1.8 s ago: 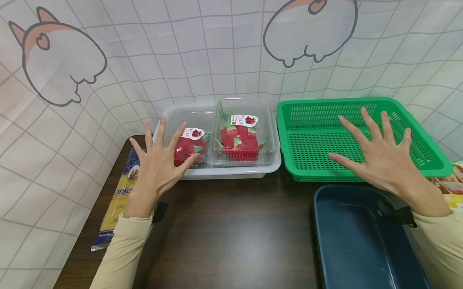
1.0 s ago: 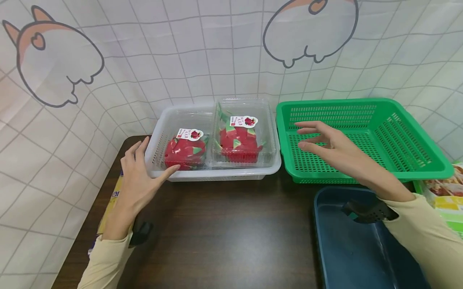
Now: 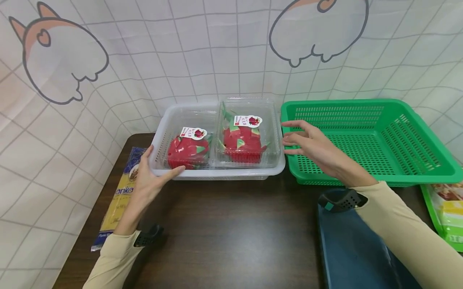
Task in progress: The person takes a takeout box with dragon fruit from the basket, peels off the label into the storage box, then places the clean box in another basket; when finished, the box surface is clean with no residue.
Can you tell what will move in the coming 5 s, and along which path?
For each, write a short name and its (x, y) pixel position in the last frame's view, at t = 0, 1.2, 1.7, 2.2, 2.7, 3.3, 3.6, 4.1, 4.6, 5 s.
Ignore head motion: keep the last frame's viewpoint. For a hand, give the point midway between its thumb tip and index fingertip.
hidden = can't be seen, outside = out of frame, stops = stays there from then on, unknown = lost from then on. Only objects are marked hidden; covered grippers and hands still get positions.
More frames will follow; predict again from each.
clear plastic box with dragon fruit: (247, 132) (247, 131) (246, 131) (245, 129) (245, 128) (243, 128) (244, 128) (247, 127) (260, 128) (260, 168)
white dragon fruit label sticker: (248, 121) (242, 120) (241, 120) (238, 116) (235, 115) (235, 115) (236, 115) (239, 113) (253, 103) (254, 146)
right hand: (280, 130) (275, 126) (273, 134) (272, 128) (268, 122) (258, 124) (259, 122) (271, 114) (297, 108) (310, 136)

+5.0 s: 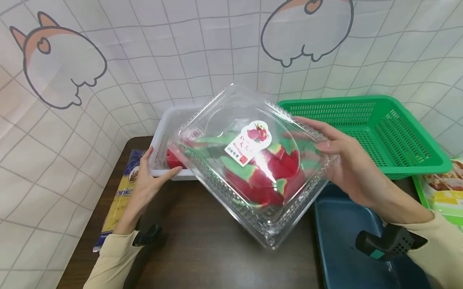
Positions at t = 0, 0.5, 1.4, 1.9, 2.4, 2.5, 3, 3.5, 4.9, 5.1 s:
clear plastic box with dragon fruit: (255, 163) (249, 202) (247, 231) (247, 231) (238, 229) (238, 228) (243, 226) (242, 218) (244, 212) (244, 212)
white dragon fruit label sticker: (249, 142) (246, 192) (243, 233) (242, 233) (235, 225) (236, 223) (242, 218) (241, 207) (241, 202) (241, 202)
left hand: (165, 156) (157, 153) (199, 188) (202, 190) (194, 192) (195, 193) (205, 192) (205, 186) (199, 188) (211, 192)
right hand: (302, 131) (294, 164) (280, 194) (275, 191) (279, 188) (278, 190) (275, 190) (275, 185) (273, 178) (273, 179)

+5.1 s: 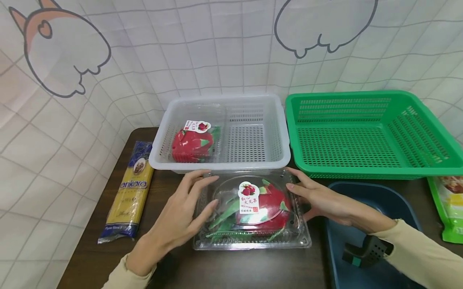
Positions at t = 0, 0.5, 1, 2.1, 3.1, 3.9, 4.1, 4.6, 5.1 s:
white dragon fruit label sticker: (249, 197) (249, 197) (249, 197) (246, 199) (246, 201) (246, 205) (248, 208) (303, 216) (363, 237)
left hand: (217, 187) (231, 197) (229, 195) stops
right hand: (282, 176) (282, 175) (287, 185) (242, 188) (235, 187) (238, 200) (242, 206) (304, 206) (357, 220)

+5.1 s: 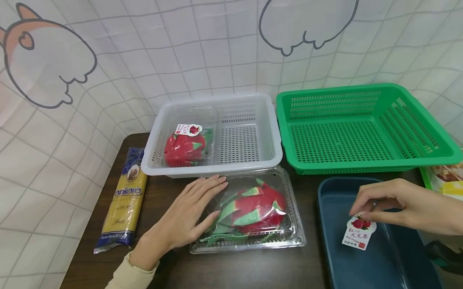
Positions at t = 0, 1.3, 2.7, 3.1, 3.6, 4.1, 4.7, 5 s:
white dragon fruit label sticker: (359, 231) (344, 236) stops
right hand: (352, 215) (329, 221) (312, 193) (284, 184) (283, 184) (279, 184) stops

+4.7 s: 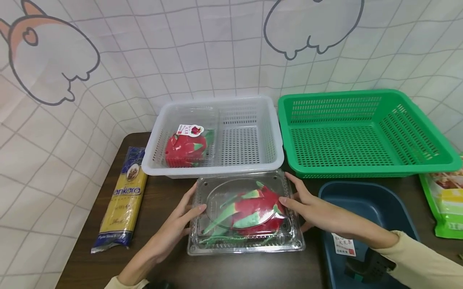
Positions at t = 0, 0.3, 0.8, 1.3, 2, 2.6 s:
clear plastic box with dragon fruit: (245, 212) (248, 213) (247, 223) (245, 211) (251, 190) (263, 206)
left hand: (202, 190) (204, 190) (205, 192) (193, 179) (193, 162) (216, 168)
right hand: (279, 186) (278, 185) (284, 197) (296, 183) (301, 163) (281, 182)

